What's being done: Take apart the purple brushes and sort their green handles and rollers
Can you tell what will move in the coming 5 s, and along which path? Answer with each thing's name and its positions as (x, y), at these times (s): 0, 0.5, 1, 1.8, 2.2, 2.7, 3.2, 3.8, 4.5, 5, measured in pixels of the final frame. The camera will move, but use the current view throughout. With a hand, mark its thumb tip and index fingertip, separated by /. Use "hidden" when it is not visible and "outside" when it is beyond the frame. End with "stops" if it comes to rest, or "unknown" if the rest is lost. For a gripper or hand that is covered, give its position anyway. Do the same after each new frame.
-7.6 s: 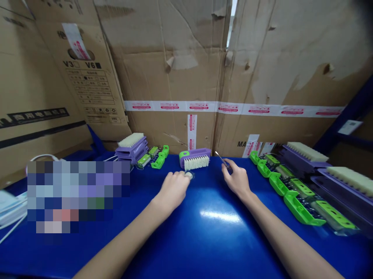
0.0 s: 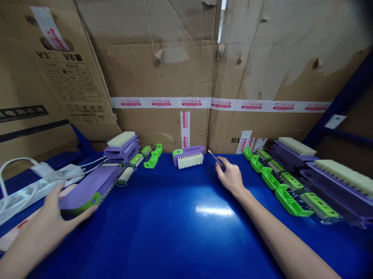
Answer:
purple brush with white bristles: (189, 157) (189, 157) (189, 157) (194, 157) (201, 161) (201, 162) (203, 164) (200, 165) stops
small screwdriver: (218, 160) (218, 160) (218, 160) (223, 164) (222, 165) (224, 164) (225, 165) hidden hidden hidden
green U-shaped handle: (178, 153) (178, 153) (178, 153) (182, 155) (189, 158) (186, 160) (189, 170) hidden hidden hidden
right hand: (217, 163)/(217, 157) (217, 163)/(216, 157) (218, 163)/(217, 157) (224, 167)/(224, 159) (224, 168)/(224, 161) (226, 168)/(226, 162) (227, 168)/(227, 163) (208, 175)/(210, 150) (213, 171)/(205, 152) (213, 172)/(204, 153)

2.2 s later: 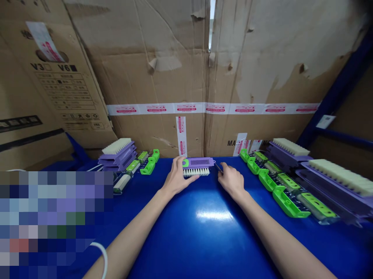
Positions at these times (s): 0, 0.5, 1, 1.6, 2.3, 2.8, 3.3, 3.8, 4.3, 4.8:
purple brush with white bristles: (198, 165) (198, 166) (199, 168) (197, 170) (197, 172) (196, 172) (197, 174) (197, 173) (197, 172) (197, 169)
green U-shaped handle: (185, 163) (183, 165) (186, 175) hidden hidden hidden hidden hidden hidden hidden
left hand: (195, 174)/(186, 157) (189, 167)/(184, 160) (194, 177)/(186, 162) (190, 179)/(193, 161) (193, 180)/(195, 161) (190, 182)/(193, 161) (188, 183)/(191, 165) (189, 182)/(191, 164) (191, 180)/(190, 157) (190, 177)/(189, 154)
right hand: (221, 172)/(221, 165) (223, 171)/(223, 165) (224, 172)/(224, 167) (205, 179)/(206, 154) (210, 175)/(201, 156) (210, 176)/(200, 157) (210, 178)/(199, 160) (210, 176)/(200, 159) (206, 179)/(202, 156) (203, 178)/(203, 153)

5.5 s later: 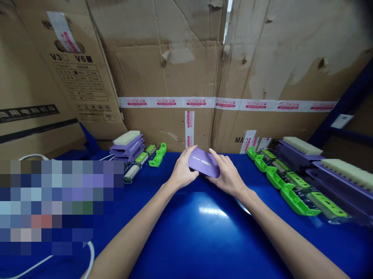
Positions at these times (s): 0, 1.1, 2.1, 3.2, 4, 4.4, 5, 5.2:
purple brush with white bristles: (204, 164) (203, 164) (207, 167) (208, 167) (209, 169) (209, 170) (211, 168) (211, 167)
small screwdriver: hidden (228, 152) (217, 160) (221, 165) (217, 166) (216, 166) (235, 167) (234, 166)
green U-shaped handle: hidden (189, 159) (194, 161) (195, 162) (197, 165) (197, 164) (194, 170) (192, 171)
left hand: (195, 171)/(199, 146) (194, 162)/(192, 155) (201, 166)/(200, 157) (202, 167)/(200, 158) (204, 170)/(205, 162) (206, 171)/(202, 163) (206, 169)/(195, 165) (204, 168)/(194, 165)
right hand: (209, 173)/(210, 148) (231, 156)/(229, 153) (221, 160)/(215, 161) (221, 165)/(218, 168) (217, 165)/(216, 168) (218, 165)/(215, 168) (237, 167)/(234, 164) (236, 162)/(233, 157)

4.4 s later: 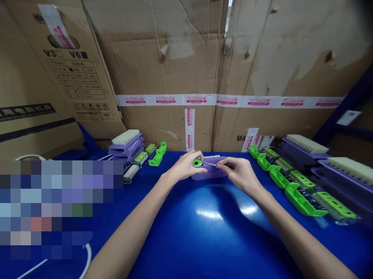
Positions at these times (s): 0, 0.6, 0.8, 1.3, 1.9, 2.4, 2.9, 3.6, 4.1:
purple brush with white bristles: (210, 169) (213, 167) (212, 166) (211, 166) (214, 161) (218, 161) (217, 166) stops
small screwdriver: (218, 166) (237, 166) (236, 165) hidden hidden hidden hidden hidden hidden
green U-shaped handle: (198, 164) (195, 171) (193, 171) (189, 175) (187, 173) stops
flat green plate: hidden hidden hidden hidden hidden hidden (219, 143) (226, 156) (222, 159)
thin metal spring: hidden hidden hidden hidden hidden (183, 146) (203, 145) (211, 154) (210, 155)
left hand: (207, 170)/(203, 163) (208, 168)/(196, 164) (205, 168)/(195, 164) (199, 166)/(194, 165) (190, 163)/(190, 154) (180, 147)/(178, 145) (191, 150)/(188, 146) (198, 155)/(195, 150) (202, 158)/(199, 152)
right hand: (220, 165)/(217, 167) (239, 166)/(236, 162) (238, 161)/(235, 155) (217, 175)/(219, 148) (219, 168)/(222, 146) (219, 169)/(229, 144) (223, 158)/(226, 147) (225, 153)/(223, 148) (221, 155)/(219, 150)

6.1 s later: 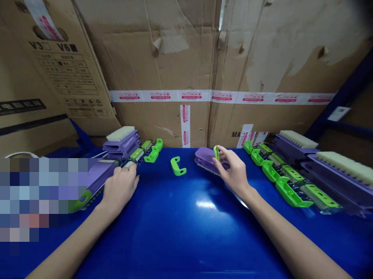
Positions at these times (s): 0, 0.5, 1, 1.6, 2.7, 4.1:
purple brush with white bristles: (210, 160) (210, 160) (212, 157) (212, 153) stops
green U-shaped handle: (177, 167) (177, 167) (177, 167) (177, 167) (160, 174) (145, 166)
flat green plate: (217, 153) (204, 160) (142, 153) (131, 162) (126, 165) hidden
thin metal spring: (138, 169) (129, 178) hidden hidden hidden hidden
left hand: (138, 174)/(134, 171) (206, 166)/(204, 156) (154, 153)/(149, 150) (133, 161)/(125, 168) (149, 179)/(146, 180) (146, 175)/(146, 168)
right hand: (215, 159)/(216, 147) (205, 167)/(206, 154) (207, 166)/(206, 155) (211, 164)/(206, 152) (212, 164)/(208, 149) (214, 164)/(213, 148)

